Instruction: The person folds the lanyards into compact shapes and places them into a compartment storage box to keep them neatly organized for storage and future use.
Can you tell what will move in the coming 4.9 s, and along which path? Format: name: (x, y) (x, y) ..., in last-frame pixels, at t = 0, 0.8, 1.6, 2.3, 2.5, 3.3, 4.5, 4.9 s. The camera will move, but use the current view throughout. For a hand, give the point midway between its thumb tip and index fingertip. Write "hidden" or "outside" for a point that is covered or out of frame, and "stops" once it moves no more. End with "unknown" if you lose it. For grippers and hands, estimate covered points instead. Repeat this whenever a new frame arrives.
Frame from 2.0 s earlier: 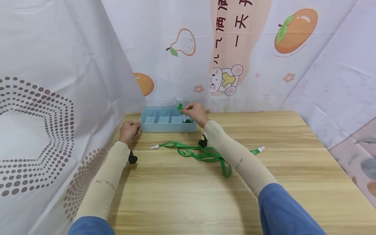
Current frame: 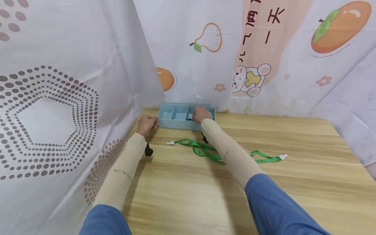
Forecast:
green lanyard with white clip: (201, 148) (201, 148) (201, 148) (201, 148) (229, 161) (228, 160) (238, 163) (257, 178)
left hand: (156, 119) (156, 119) (159, 123) (174, 139) (174, 143) (172, 136) (187, 132) (193, 132)
right hand: (194, 118) (203, 120) (227, 145) (238, 161) (240, 164) (251, 166) (239, 147) (206, 137)

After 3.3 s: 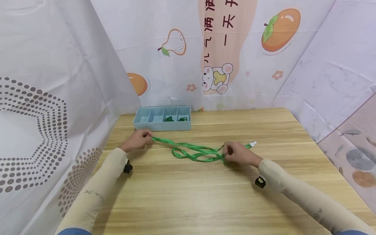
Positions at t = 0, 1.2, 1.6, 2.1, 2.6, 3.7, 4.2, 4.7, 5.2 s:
green lanyard with white clip: (189, 146) (193, 145) (193, 147) (194, 144) (198, 144) (192, 134) (193, 130) (197, 134) (201, 132)
left hand: (150, 138) (161, 132) (166, 130) (166, 126) (160, 119) (137, 117) (138, 124) (143, 134) (150, 120)
right hand: (224, 157) (212, 140) (179, 134) (183, 139) (187, 144) (233, 145) (240, 134) (244, 133) (241, 138)

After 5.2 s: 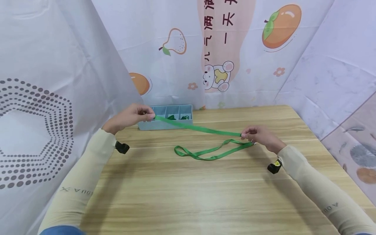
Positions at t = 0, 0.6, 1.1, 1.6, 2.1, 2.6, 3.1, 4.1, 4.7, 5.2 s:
green lanyard with white clip: (197, 128) (196, 137) (188, 138) (195, 124) (205, 108) (211, 110) (214, 108) (220, 108) (218, 110) (213, 115)
left hand: (151, 118) (172, 108) (172, 103) (154, 101) (171, 129) (203, 132) (208, 135) (203, 129) (199, 131) (197, 119)
right hand: (242, 136) (221, 137) (186, 138) (202, 133) (209, 103) (210, 85) (220, 78) (235, 84) (234, 91) (228, 115)

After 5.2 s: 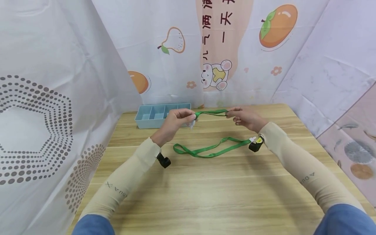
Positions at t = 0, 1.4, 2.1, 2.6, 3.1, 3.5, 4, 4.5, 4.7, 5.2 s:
green lanyard with white clip: (211, 113) (204, 120) (207, 120) (210, 113) (210, 111) (209, 112) (210, 111) (213, 112) stops
left hand: (195, 117) (201, 112) (204, 118) (206, 125) (205, 119) (207, 118) (208, 121) (211, 123) (212, 125) (208, 123)
right hand: (226, 114) (205, 119) (208, 116) (214, 104) (211, 101) (209, 101) (214, 101) (217, 100) stops

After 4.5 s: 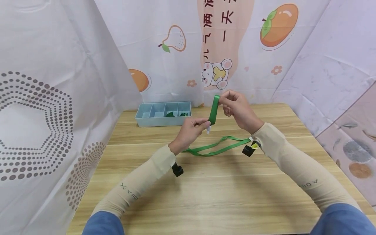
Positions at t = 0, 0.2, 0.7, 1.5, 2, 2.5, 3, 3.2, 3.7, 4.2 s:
green lanyard with white clip: (214, 110) (215, 111) (214, 111) (206, 115) (206, 118) (207, 116) (207, 116) (207, 116) (205, 113) (203, 116)
left hand: (211, 122) (212, 124) (208, 122) (204, 118) (205, 120) (205, 120) (206, 120) (206, 120) (197, 118) (195, 122)
right hand: (218, 99) (217, 99) (219, 99) (209, 114) (210, 114) (208, 111) (208, 110) (208, 110) (207, 111) (204, 120)

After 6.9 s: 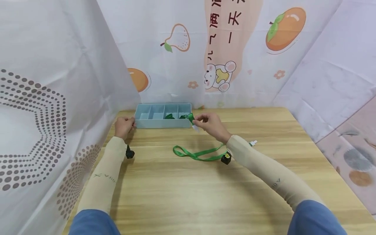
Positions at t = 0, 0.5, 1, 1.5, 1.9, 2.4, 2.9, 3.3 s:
green lanyard with white clip: (192, 119) (178, 113) (169, 108) (159, 105) (156, 106) (154, 112) (154, 117) (153, 118)
right hand: (192, 122) (177, 115) (167, 111) (158, 108) (156, 110) (157, 114) stops

